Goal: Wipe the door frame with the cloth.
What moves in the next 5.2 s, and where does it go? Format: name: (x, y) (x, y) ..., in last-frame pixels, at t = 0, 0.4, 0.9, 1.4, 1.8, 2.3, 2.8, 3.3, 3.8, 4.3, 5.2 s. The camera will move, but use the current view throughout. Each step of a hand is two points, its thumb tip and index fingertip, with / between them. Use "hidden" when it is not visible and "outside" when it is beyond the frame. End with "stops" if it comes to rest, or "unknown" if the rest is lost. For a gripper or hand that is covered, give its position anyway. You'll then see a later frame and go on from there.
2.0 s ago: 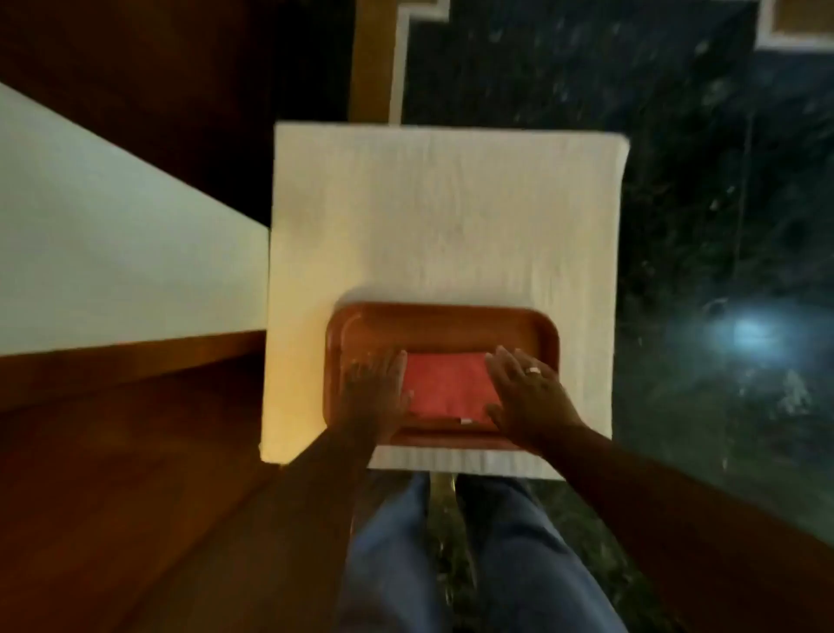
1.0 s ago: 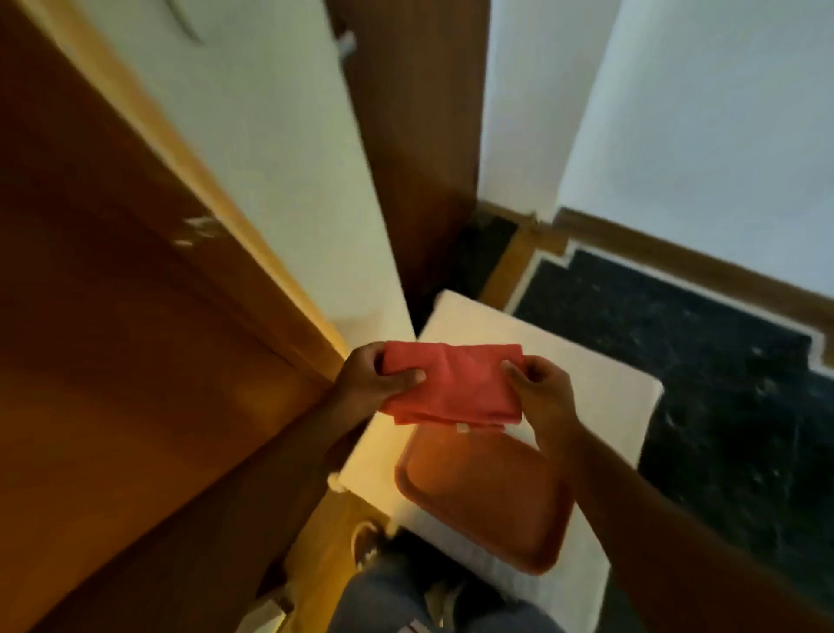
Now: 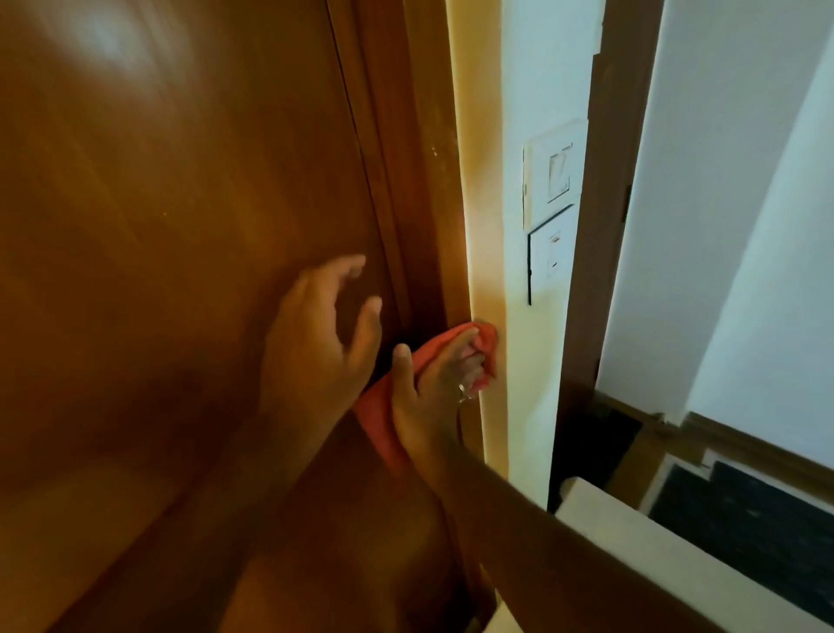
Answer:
red cloth: (420, 385) (448, 425) (446, 343) (460, 427) (421, 138) (415, 143) outside outside outside outside hidden
left hand: (374, 296)/(358, 253) (389, 269)/(363, 196) (387, 269)/(365, 196) (385, 269)/(365, 194) (278, 31)/outside outside outside outside outside outside unknown
right hand: (398, 343)/(471, 324) (431, 432)/(456, 397) (424, 374)/(447, 323) (443, 436)/(453, 392) (374, 144)/(420, 48) (369, 152)/(401, 43) outside unknown

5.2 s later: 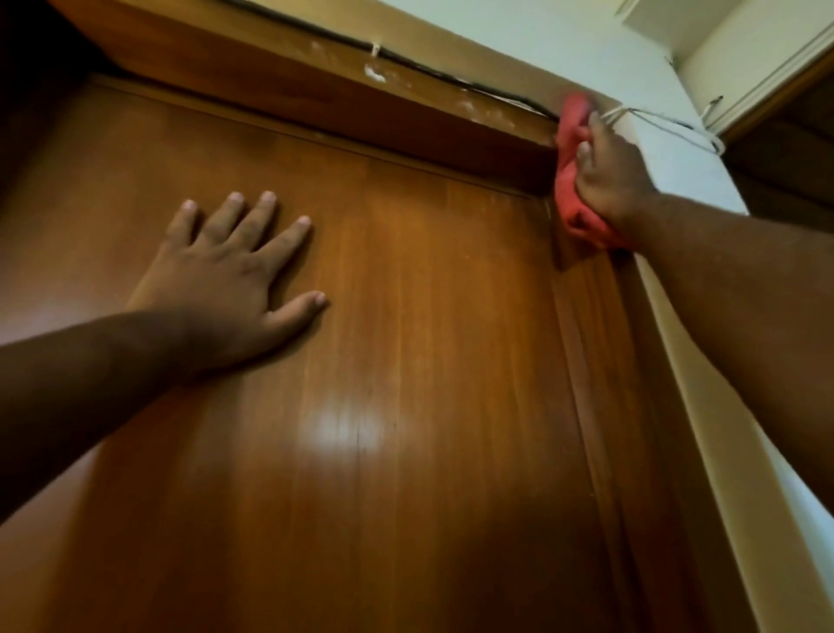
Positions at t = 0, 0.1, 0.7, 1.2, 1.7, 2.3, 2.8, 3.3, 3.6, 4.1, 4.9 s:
red cloth: (586, 176) (575, 175) (455, 148) (381, 129) (469, 156) (226, 76) (433, 139) (587, 200) (608, 309) outside outside
left hand: (323, 293)/(303, 215) (324, 291)/(306, 212) (318, 291)/(302, 213) (318, 290)/(301, 214) (310, 295)/(299, 213) (204, 262)/(159, 169) (198, 260)/(158, 172) (437, 346)/(390, 256) (503, 427)/(455, 344) (510, 425)/(460, 337) (551, 560)/(503, 472)
right hand: (584, 143)/(583, 127) (575, 141)/(575, 131) (447, 143)/(440, 82) (364, 130)/(369, 55) (452, 169)/(468, 81) (200, 67)/outside (424, 139)/(426, 52) (579, 193)/(594, 127) (602, 308)/(611, 245) outside outside

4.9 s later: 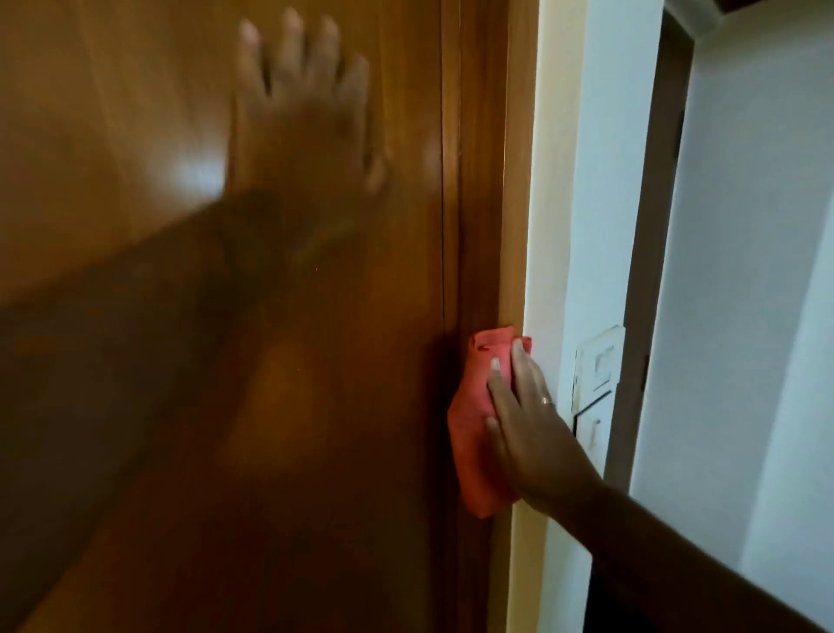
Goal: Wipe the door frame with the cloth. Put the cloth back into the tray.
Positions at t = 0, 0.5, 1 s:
red cloth: (485, 420) (492, 432) outside
left hand: (397, 180)/(361, 110) (491, 496)/(478, 497) outside
right hand: (482, 405)/(489, 366) (492, 408)/(456, 326) outside

